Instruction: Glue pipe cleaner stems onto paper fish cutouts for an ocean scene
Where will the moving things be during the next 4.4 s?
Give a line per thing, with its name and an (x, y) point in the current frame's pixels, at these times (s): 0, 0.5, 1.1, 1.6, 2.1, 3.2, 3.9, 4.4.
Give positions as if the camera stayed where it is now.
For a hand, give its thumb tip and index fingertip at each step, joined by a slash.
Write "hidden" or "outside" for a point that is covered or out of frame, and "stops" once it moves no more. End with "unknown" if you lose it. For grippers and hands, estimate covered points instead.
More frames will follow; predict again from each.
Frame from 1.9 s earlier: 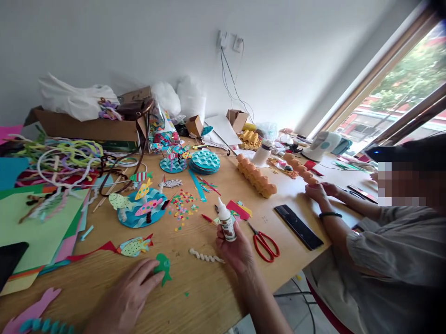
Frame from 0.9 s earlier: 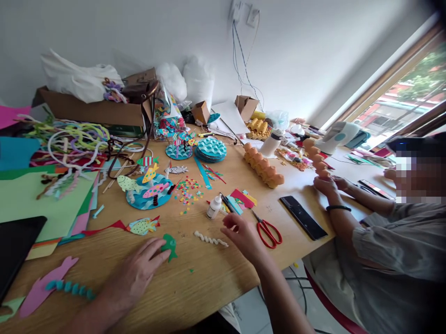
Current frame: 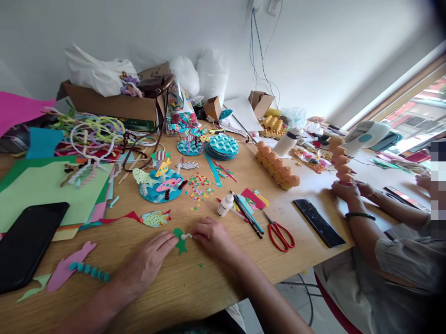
left hand: (159, 247)/(179, 240) (160, 248)/(185, 239) (162, 247)/(184, 238) (164, 246)/(184, 238) (166, 246)/(184, 239) (172, 246)/(186, 240) (162, 238)/(166, 223) (159, 242)/(163, 225)

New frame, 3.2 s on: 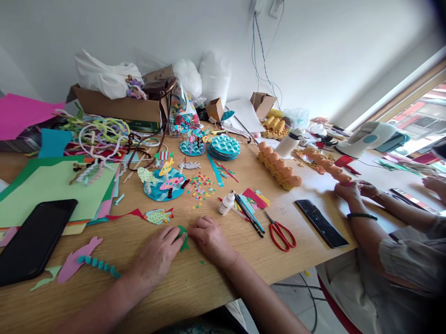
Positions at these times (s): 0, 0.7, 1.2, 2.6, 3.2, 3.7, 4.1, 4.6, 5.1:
dark green paper fish: (183, 238) (180, 234) (181, 234) (241, 164) (238, 163) stops
cream coiled pipe cleaner: hidden (187, 231) (189, 233) hidden hidden (247, 166) stops
left hand: (175, 243)/(187, 238) (165, 235)/(169, 221) (162, 238)/(166, 223) unknown
right hand: (190, 234)/(186, 237) (191, 231)/(188, 235) (190, 234)/(192, 235) (246, 165)/(247, 168) (242, 163)/(244, 163) (259, 184)/(256, 183) (199, 236)/(192, 240) stops

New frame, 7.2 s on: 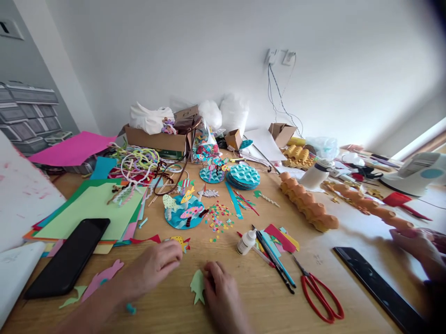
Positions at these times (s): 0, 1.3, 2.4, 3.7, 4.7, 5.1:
white coiled pipe cleaner: (122, 194) (121, 183) hidden (223, 269) (215, 261) (217, 266)
left hand: (177, 258)/(179, 267) (126, 178)/(125, 178) (219, 266)/(223, 275) (213, 270)/(216, 265) (204, 254)/(199, 252) (208, 260)/(212, 252)
right hand: (209, 278)/(201, 277) (209, 267)/(205, 275) (223, 261)/(221, 258) (220, 270)/(218, 274) (234, 269)/(231, 276) (236, 270)/(228, 272)

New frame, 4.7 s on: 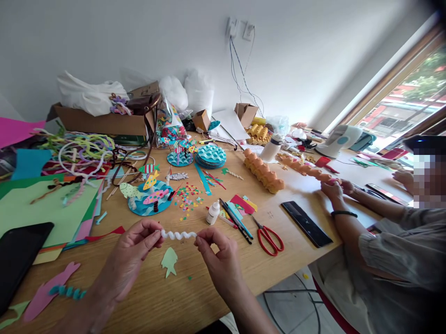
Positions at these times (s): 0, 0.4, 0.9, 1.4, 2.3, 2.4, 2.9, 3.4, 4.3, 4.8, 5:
small white glue bottle: (213, 212) (213, 212) (213, 212) (213, 212) (213, 212) (213, 212) (213, 212) (213, 212) (212, 213) (208, 225) (206, 232)
white coiled pipe cleaner: (179, 236) (178, 239) (174, 238) (172, 245) (164, 240) (167, 241) (183, 262) (180, 258) (197, 261) stops
left hand: (165, 232)/(162, 231) (169, 235)/(174, 228) (164, 239)/(173, 233) (175, 250)/(180, 237) (167, 275)/(187, 271) (170, 282)/(193, 277) (158, 259)/(171, 259) (154, 265)/(172, 259) (153, 267)/(171, 264) (153, 271)/(170, 268) (148, 275)/(170, 269)
right hand: (197, 238)/(195, 244) (198, 238)/(192, 241) (196, 234)/(196, 239) (187, 242)/(187, 249) (176, 247)/(176, 253) (177, 247)/(180, 252) (203, 261)/(201, 267) (196, 255)/(196, 262) (210, 225)/(209, 217) (215, 237)/(214, 232) (214, 238)/(214, 231)

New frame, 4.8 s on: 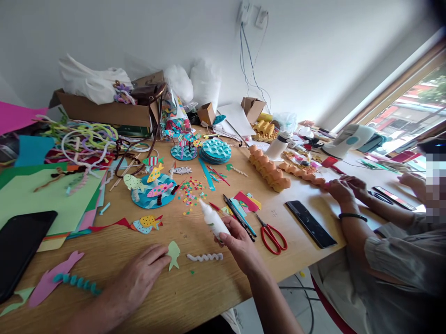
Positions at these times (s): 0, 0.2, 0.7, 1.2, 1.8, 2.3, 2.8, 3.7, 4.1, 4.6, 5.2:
small white glue bottle: (214, 221) (212, 228) (206, 230) (198, 239) (191, 240) (205, 229) (216, 227) stops
light green dotted paper fish: (173, 254) (173, 254) (174, 252) (174, 252) (174, 252) (173, 252) (172, 257) (166, 249) (151, 243) (154, 240) (168, 243)
left hand: (156, 264)/(173, 262) (151, 267)/(173, 262) (152, 267)/(173, 259) (154, 268)/(173, 261) (153, 268)/(173, 262) (159, 262)/(170, 252) (171, 266)/(176, 257) (161, 254)/(170, 253) (146, 231)/(161, 225) (160, 237)/(157, 236) (159, 242)/(156, 242)
right hand: (220, 234)/(219, 229) (219, 235)/(219, 227) (215, 229)/(212, 225) (200, 246)/(204, 233) (190, 245)/(195, 237) (215, 225)/(216, 222) (224, 222)/(225, 223) stops

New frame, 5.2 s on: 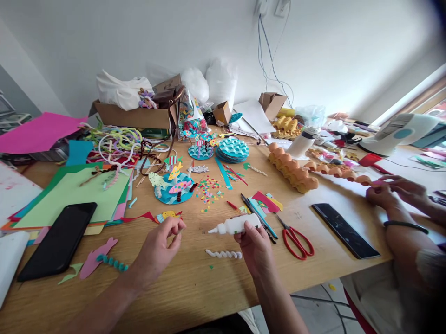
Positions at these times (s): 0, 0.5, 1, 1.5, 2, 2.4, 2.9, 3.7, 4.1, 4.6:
small white glue bottle: (238, 225) (236, 224) (236, 224) (226, 225) (226, 225) (217, 224) (213, 225) stops
light green dotted paper fish: (188, 237) (196, 240) (199, 245) (198, 238) (199, 233) stops
left hand: (180, 235)/(178, 235) (196, 240)/(197, 242) (191, 246)/(195, 252) (188, 243)/(198, 242) (190, 256)/(203, 241) stops
right hand: (245, 221)/(245, 221) (237, 225)/(242, 220) (236, 224)/(241, 219) (219, 230)/(224, 223) (218, 228)/(224, 224) (209, 228)/(217, 227) (204, 229)/(213, 228) stops

